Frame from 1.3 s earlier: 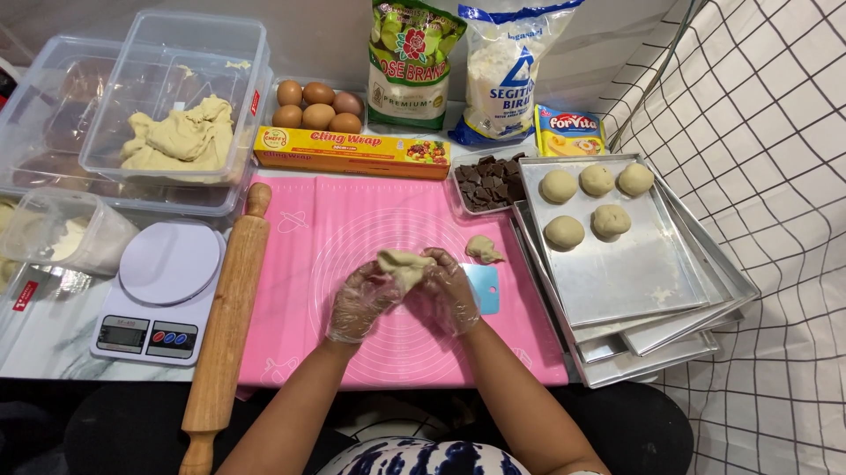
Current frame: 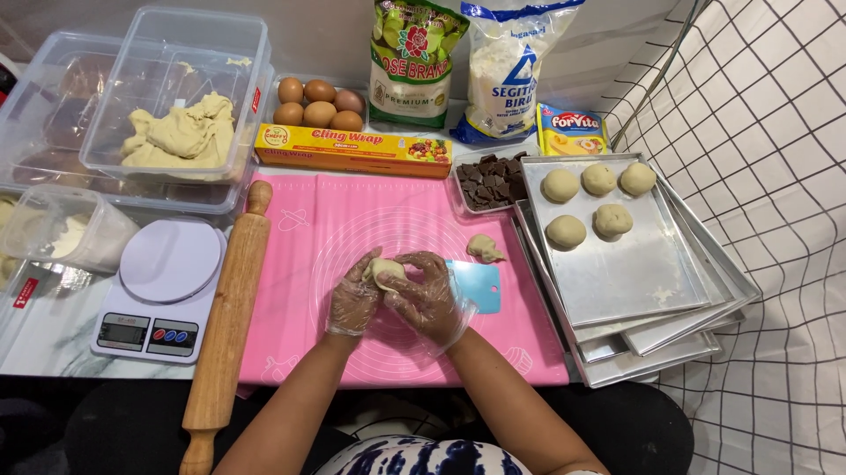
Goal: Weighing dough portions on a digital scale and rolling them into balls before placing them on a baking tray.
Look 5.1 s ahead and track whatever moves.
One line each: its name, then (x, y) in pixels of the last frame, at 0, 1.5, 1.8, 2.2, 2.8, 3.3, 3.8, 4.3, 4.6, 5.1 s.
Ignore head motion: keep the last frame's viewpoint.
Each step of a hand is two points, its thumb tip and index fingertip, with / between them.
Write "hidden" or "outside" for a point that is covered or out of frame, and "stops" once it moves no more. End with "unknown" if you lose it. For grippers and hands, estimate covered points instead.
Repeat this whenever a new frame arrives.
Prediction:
small pale dough portion: (387, 273) (400, 283) (394, 285) (393, 266) (422, 284) (447, 276) (424, 257) (451, 262) (459, 278) (442, 271)
left hand: (384, 284)/(375, 249) (419, 297)/(405, 261) (409, 305)/(400, 260) (381, 288)/(373, 246) (418, 292)/(392, 263) (357, 270)/(363, 254) (358, 274)/(362, 261) stops
right hand: (388, 294)/(381, 277) (398, 278)/(405, 244) (389, 276)/(382, 261) (392, 281)/(401, 244) (402, 271)/(403, 269) (477, 237)/(450, 259) (447, 248)/(438, 226) (463, 241)/(447, 228) (474, 241)/(456, 270) (454, 252)/(449, 220)

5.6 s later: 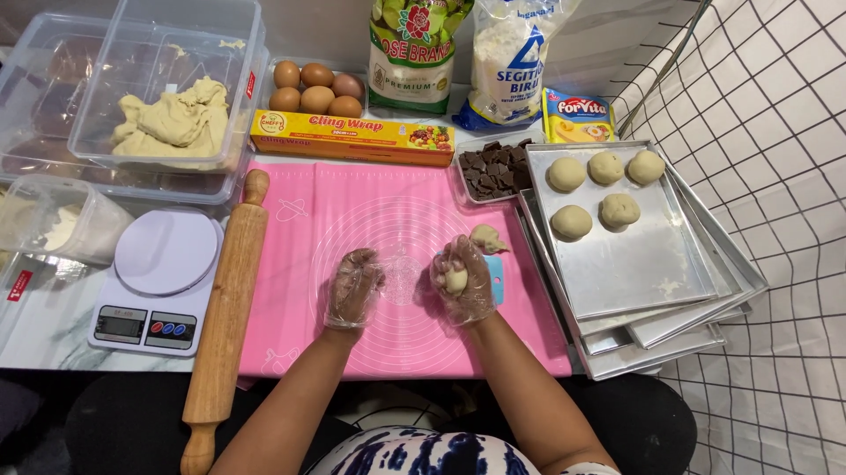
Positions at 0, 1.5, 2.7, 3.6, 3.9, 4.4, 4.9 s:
small pale dough portion: (455, 278) (448, 279) (447, 280) (437, 258) (457, 266) (448, 287) (431, 258)
right hand: (458, 236)/(457, 266) (457, 233)/(446, 272) (452, 246)/(438, 260) (453, 240)/(437, 219) (488, 235)/(453, 245) (467, 242)/(453, 268) (442, 247)/(444, 222)

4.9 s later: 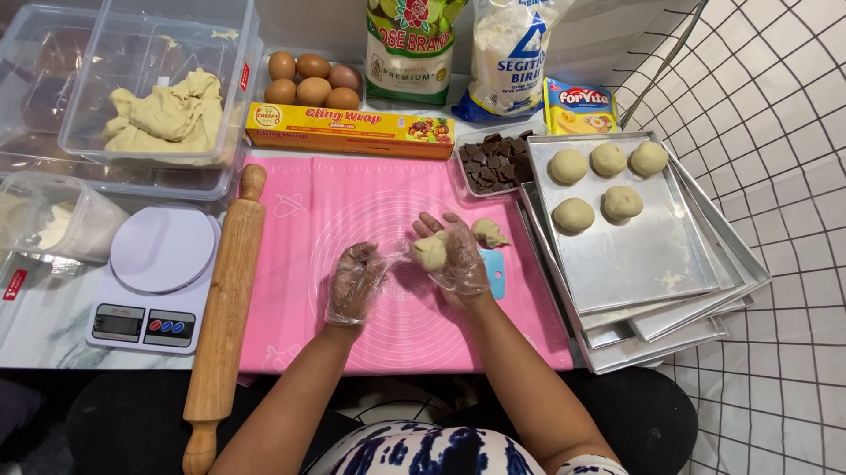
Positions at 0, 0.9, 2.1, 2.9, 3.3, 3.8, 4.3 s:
small pale dough portion: (430, 252) (376, 274) hidden (398, 262) (394, 277) (444, 255) (411, 262)
left hand: (375, 267)/(368, 248) (382, 265)/(380, 248) (312, 252)/(372, 224) (361, 252)/(402, 237) (385, 271)/(400, 245) (336, 245)/(391, 232) (349, 245)/(399, 239)
right hand: (442, 241)/(443, 215) (479, 229)/(454, 219) (371, 295)/(366, 278) (416, 273)/(398, 241) (376, 292)/(388, 239) (456, 234)/(439, 249) (452, 264)/(406, 231)

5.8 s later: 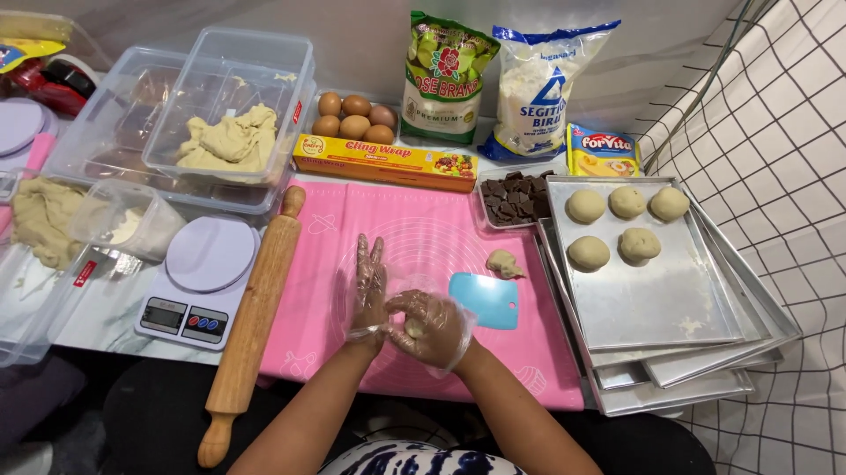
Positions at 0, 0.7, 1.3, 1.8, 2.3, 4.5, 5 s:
small pale dough portion: (415, 327) (416, 352) (417, 353) hidden hidden hidden hidden
left hand: (393, 282)/(388, 249) (398, 280)/(355, 235) (306, 271)/(348, 232) (300, 280)/(349, 234) (276, 292)/(301, 230) (338, 279)/(380, 250) (364, 351)/(378, 300)
right hand: (377, 331)/(384, 311) (390, 353)/(393, 350) (383, 374)/(385, 360) (380, 352)/(385, 347) (355, 413)/(353, 404) (369, 353)/(366, 322) (415, 358)/(409, 320)

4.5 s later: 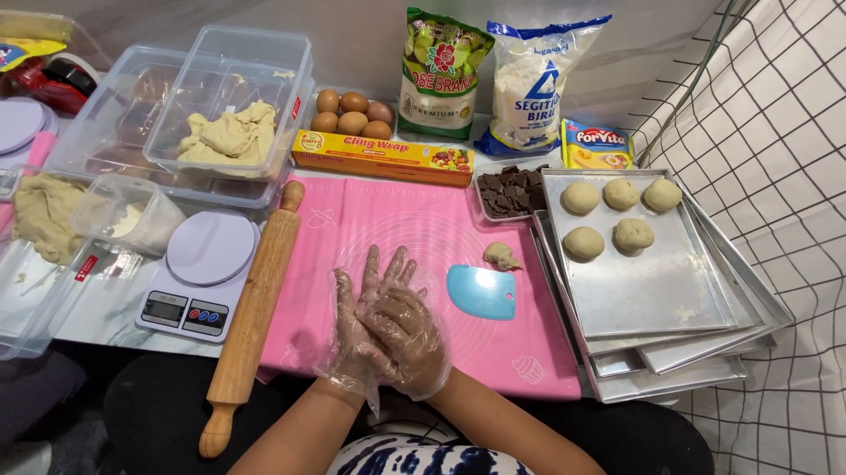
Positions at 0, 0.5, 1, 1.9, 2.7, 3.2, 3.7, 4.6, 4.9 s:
small pale dough portion: hidden hidden hidden (413, 320) (442, 301) (441, 295) (445, 328) (457, 307) (461, 306)
left hand: (335, 271)/(377, 243) (361, 341)/(374, 290) (364, 270)/(377, 267) (388, 280)/(413, 259) (420, 257)/(432, 236) (423, 240)/(467, 241) (392, 237)/(423, 224) (433, 264)/(470, 239) (463, 299)/(435, 242)
right hand: (366, 342)/(363, 312) (412, 346)/(405, 309) (375, 342)/(372, 313) (438, 289)/(441, 238) (462, 283)/(446, 251) (514, 266)/(491, 234) (419, 311)/(420, 303) (489, 252)/(484, 228) (471, 288)/(470, 248)

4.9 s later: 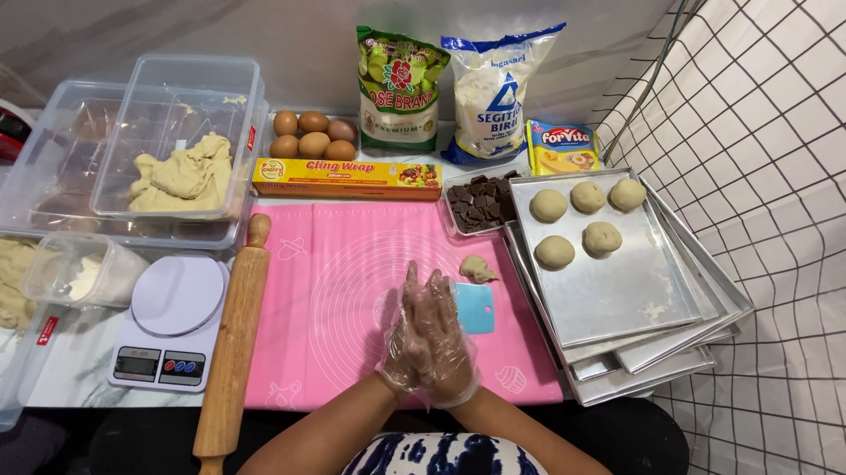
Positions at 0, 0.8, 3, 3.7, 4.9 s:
small pale dough portion: (443, 334) (454, 335) hidden (421, 362) hidden
left hand: (444, 328)/(412, 271) (446, 316)/(463, 272) (412, 320)/(424, 304) (407, 306)/(444, 281) (393, 336)/(414, 291)
right hand: (451, 317)/(447, 276) (473, 302)/(459, 262) (456, 325)/(459, 273) (449, 333)/(449, 275) (412, 333)/(426, 283)

